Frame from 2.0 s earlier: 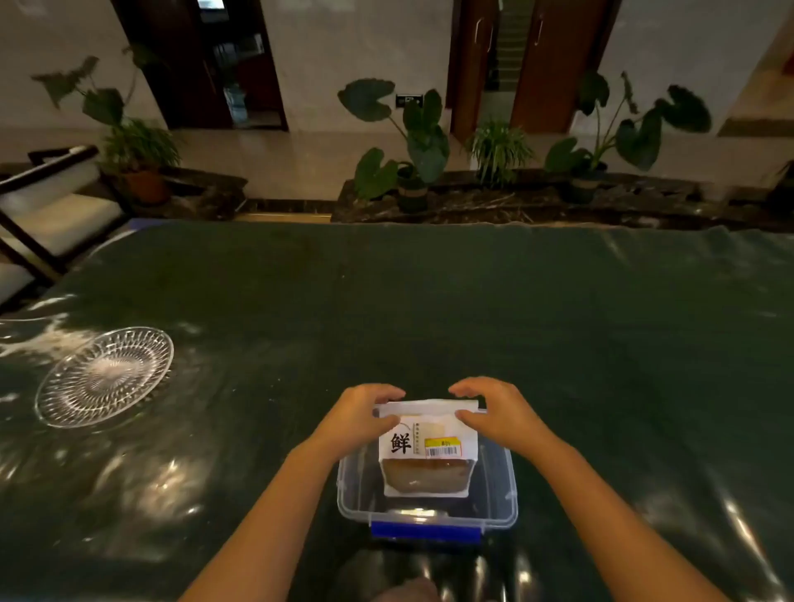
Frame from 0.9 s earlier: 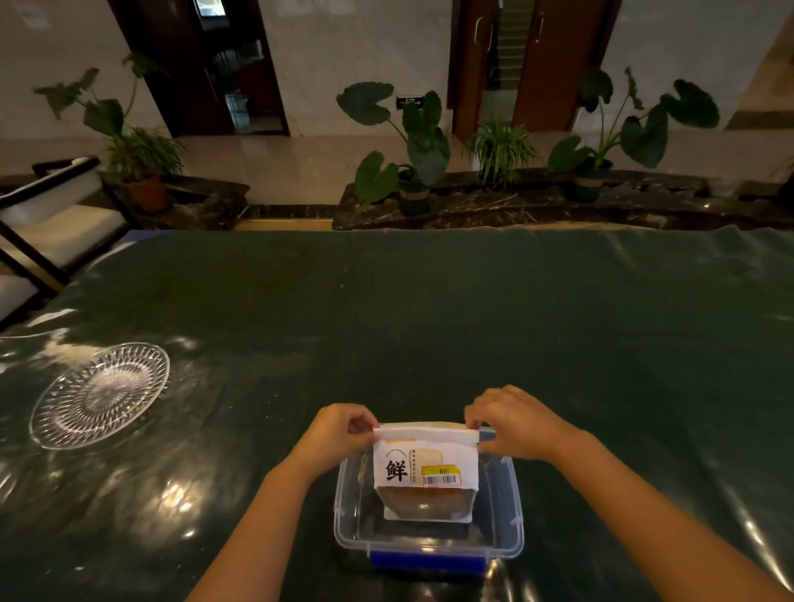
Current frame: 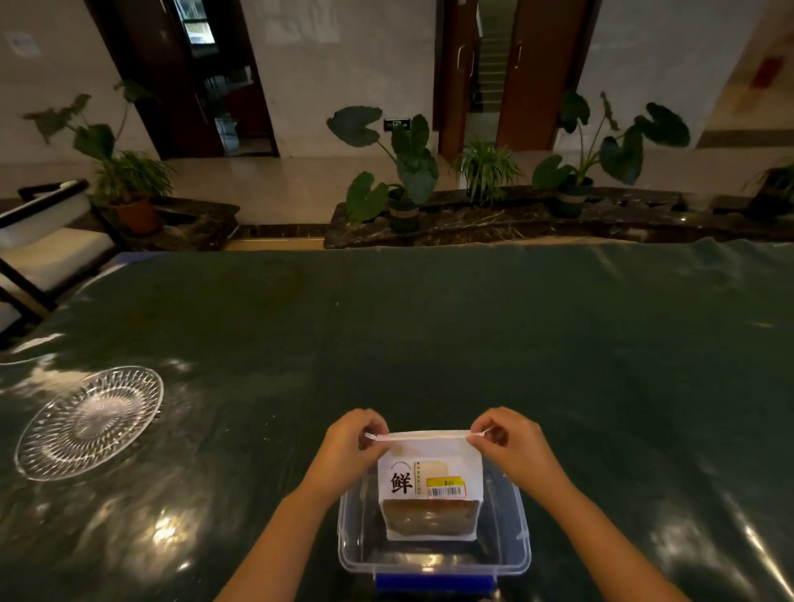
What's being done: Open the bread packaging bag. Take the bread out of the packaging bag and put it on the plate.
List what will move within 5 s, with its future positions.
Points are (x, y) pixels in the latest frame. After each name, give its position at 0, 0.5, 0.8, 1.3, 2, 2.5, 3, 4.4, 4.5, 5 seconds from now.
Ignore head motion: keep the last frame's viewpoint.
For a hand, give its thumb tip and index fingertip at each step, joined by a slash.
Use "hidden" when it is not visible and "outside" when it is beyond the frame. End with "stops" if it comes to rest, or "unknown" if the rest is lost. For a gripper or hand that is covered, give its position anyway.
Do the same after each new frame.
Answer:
left hand: (391, 441)/(391, 432) (398, 413)/(397, 414) (403, 403)/(402, 403) (399, 401)/(401, 406) (413, 444)/(413, 433) (401, 481)/(411, 457) (416, 564)/(426, 531) (389, 528)/(390, 524) (388, 529)/(392, 522) (389, 513)/(391, 514)
right hand: (469, 437)/(471, 434) (462, 397)/(462, 405) (458, 403)/(459, 401) (455, 391)/(453, 393) (448, 402)/(452, 407) (437, 383)/(440, 391) (429, 393)/(427, 379) (397, 463)/(405, 443) (399, 450)/(403, 441) (403, 481)/(411, 462)

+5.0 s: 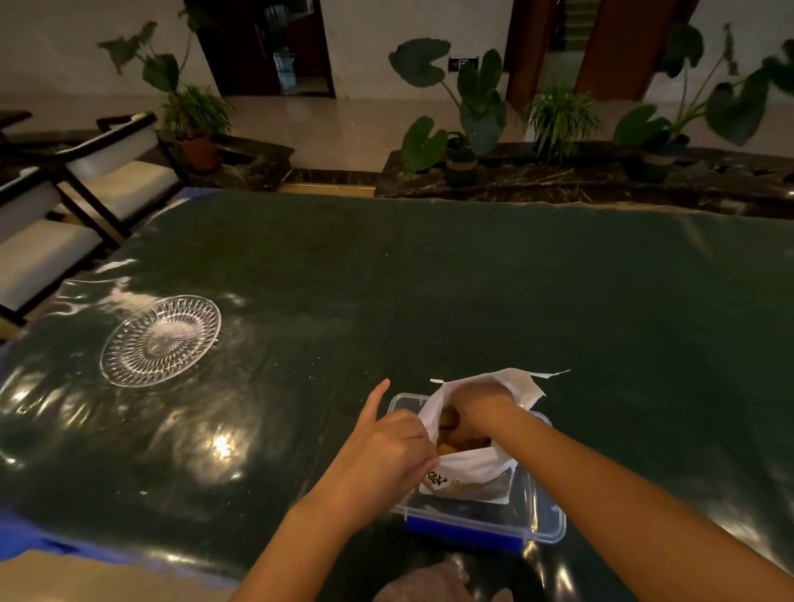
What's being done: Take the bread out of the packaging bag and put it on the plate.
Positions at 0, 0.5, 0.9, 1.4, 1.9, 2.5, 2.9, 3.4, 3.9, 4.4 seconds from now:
white paper bread bag: (471, 449) (471, 452) (477, 441) (470, 447) (462, 426) stops
pair of bread slices: hidden hidden (458, 419) (488, 370) (424, 338) (131, 426) (19, 411) (86, 317) (137, 314) (161, 300)
left hand: (429, 466)/(432, 468) (429, 473)/(438, 467) (438, 467)/(449, 463) (439, 427)/(445, 390) (379, 348)/(369, 324) (95, 432)/(102, 412) outside/(14, 390) (61, 318)/(72, 308) (120, 320)/(128, 306) (157, 306)/(163, 295)
right hand: (442, 436)/(450, 419) (434, 419)/(441, 416) (458, 415)/(463, 409) (498, 355)/(504, 360) (439, 311)/(437, 288) (150, 384)/(160, 362) (59, 374)/(77, 358) (117, 312)/(134, 291) (164, 313)/(184, 299) (186, 305)/(200, 297)

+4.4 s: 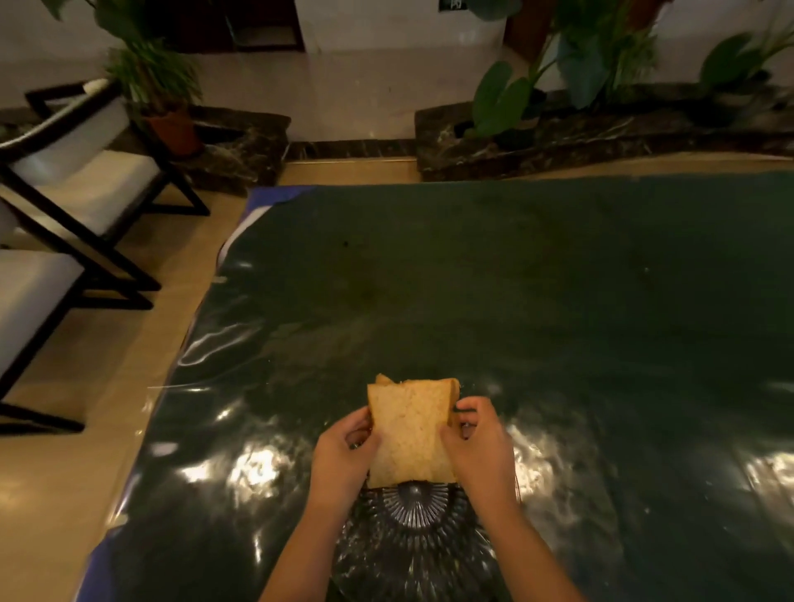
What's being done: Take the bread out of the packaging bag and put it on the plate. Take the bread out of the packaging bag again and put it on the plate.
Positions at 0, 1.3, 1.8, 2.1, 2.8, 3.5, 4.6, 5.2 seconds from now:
pair of bread slices: (412, 431) (416, 458) (415, 457) (413, 444) (415, 447) (426, 446) stops
left hand: (379, 432)/(371, 404) (384, 472)/(382, 449) (383, 458)/(385, 438) (379, 447)/(382, 419) (385, 439)/(374, 403) unknown
right hand: (440, 423)/(454, 403) (451, 457)/(447, 450) (446, 452)/(450, 440) (442, 443)/(449, 413) (456, 442)/(466, 413) unknown

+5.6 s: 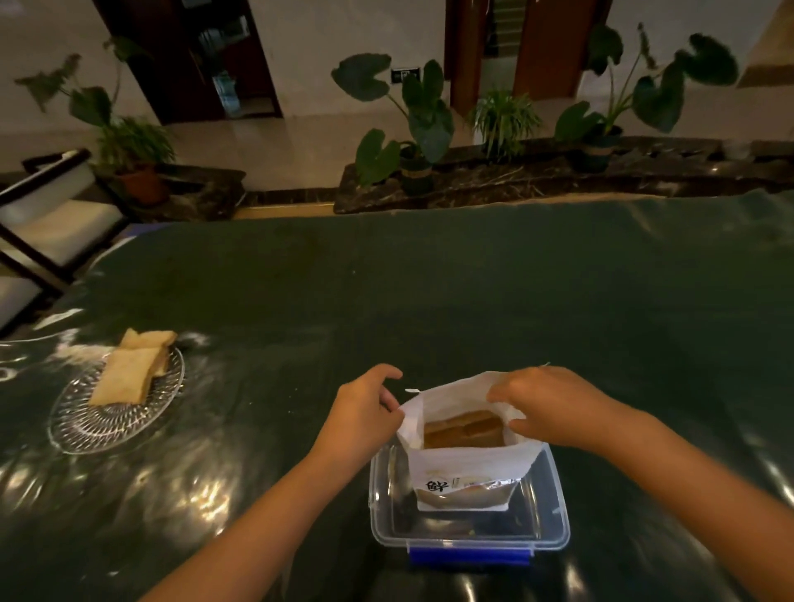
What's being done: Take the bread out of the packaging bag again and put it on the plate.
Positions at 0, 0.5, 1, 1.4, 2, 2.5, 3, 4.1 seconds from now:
pair of bread slices: (464, 432) (464, 432) (450, 436) (459, 433) (466, 441) (488, 420) (407, 388) outside
left hand: (399, 414)/(402, 370) (401, 416)/(403, 384) (414, 422)/(416, 392) (418, 422)/(421, 393) (417, 424)/(421, 398) (413, 418)/(412, 395) (386, 385)/(387, 343) outside
right hand: (501, 421)/(483, 401) (450, 441)/(448, 422) (448, 436)/(456, 421) (468, 437)/(460, 422) (464, 438)/(464, 420) (512, 389)/(493, 375) (444, 327)/(422, 307) outside/(24, 374)

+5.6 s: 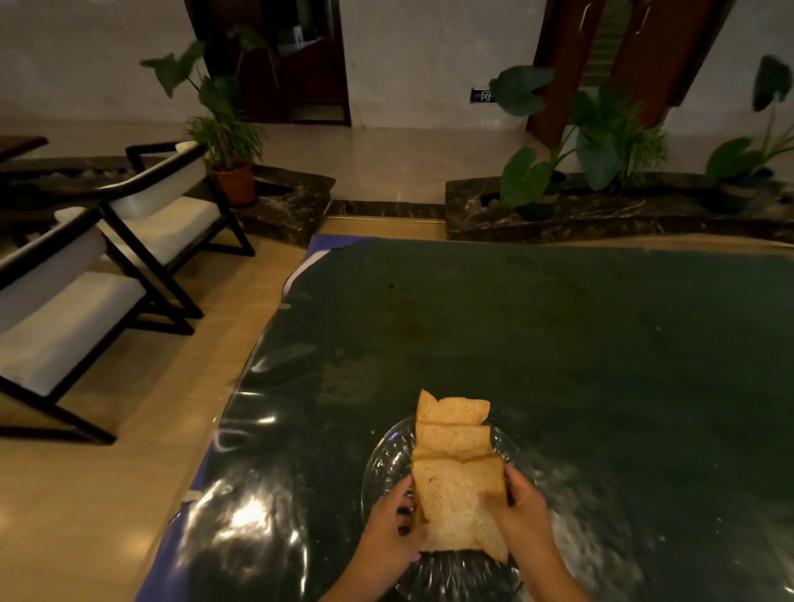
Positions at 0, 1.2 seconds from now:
pair of bread slices: (460, 503) (455, 521)
left hand: (433, 529)/(415, 471) (420, 517)/(417, 505)
right hand: (485, 499)/(486, 462) (489, 508)/(490, 491)

